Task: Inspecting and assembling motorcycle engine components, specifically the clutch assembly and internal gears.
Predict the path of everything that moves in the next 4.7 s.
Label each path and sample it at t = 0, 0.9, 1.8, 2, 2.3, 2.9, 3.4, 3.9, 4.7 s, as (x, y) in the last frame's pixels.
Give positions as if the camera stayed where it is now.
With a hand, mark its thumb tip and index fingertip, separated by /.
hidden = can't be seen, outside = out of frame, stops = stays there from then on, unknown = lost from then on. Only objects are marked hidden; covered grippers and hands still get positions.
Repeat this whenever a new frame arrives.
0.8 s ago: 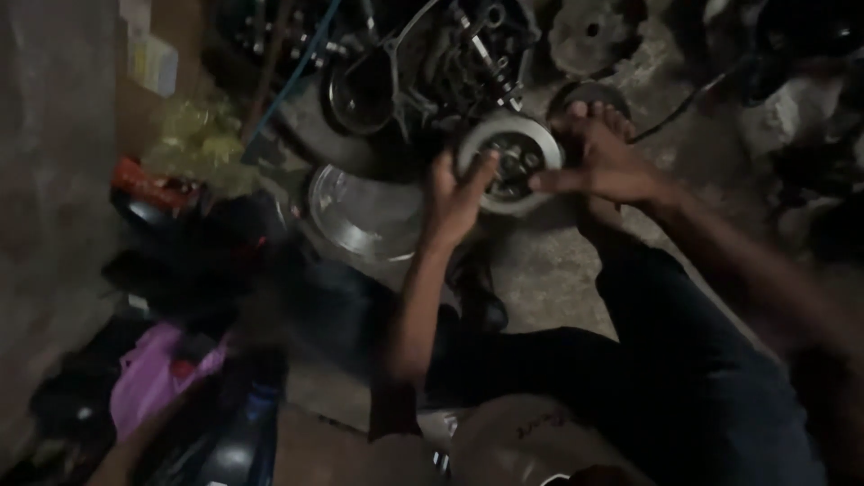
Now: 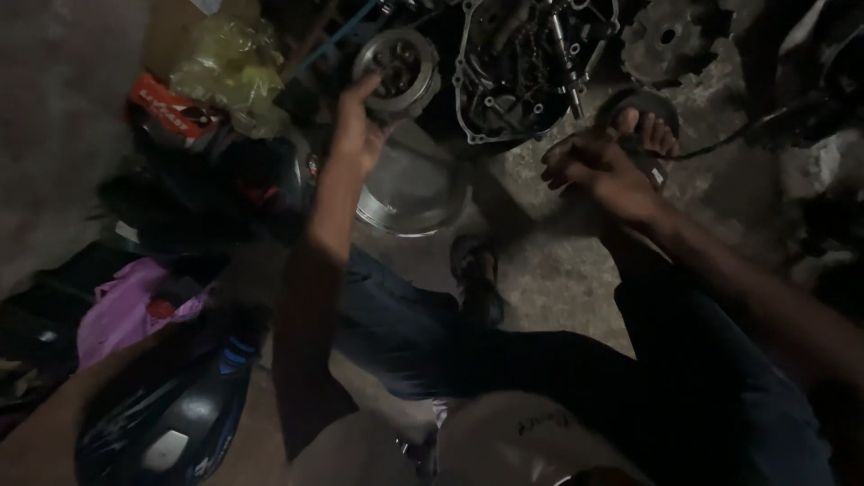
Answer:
round silver clutch assembly: (396, 72) (426, 67) (533, 124) (556, 128) (555, 135) (528, 152) (532, 155) (691, 49) hidden
left hand: (376, 76)/(377, 73) (417, 78)/(390, 73) (508, 145)/(470, 78) (534, 154)/(515, 83) (534, 163)/(527, 98) (535, 159)/(522, 110) (531, 158)/(523, 117) (539, 154)/(536, 117) (550, 154)/(553, 129)
right hand: (561, 164)/(550, 165) (540, 80)/(539, 57) (562, 135)/(565, 85) (582, 142)/(583, 85) (582, 156)/(585, 95) (557, 178)/(567, 112) (558, 180)/(562, 123) (704, 62)/(750, 2) unknown

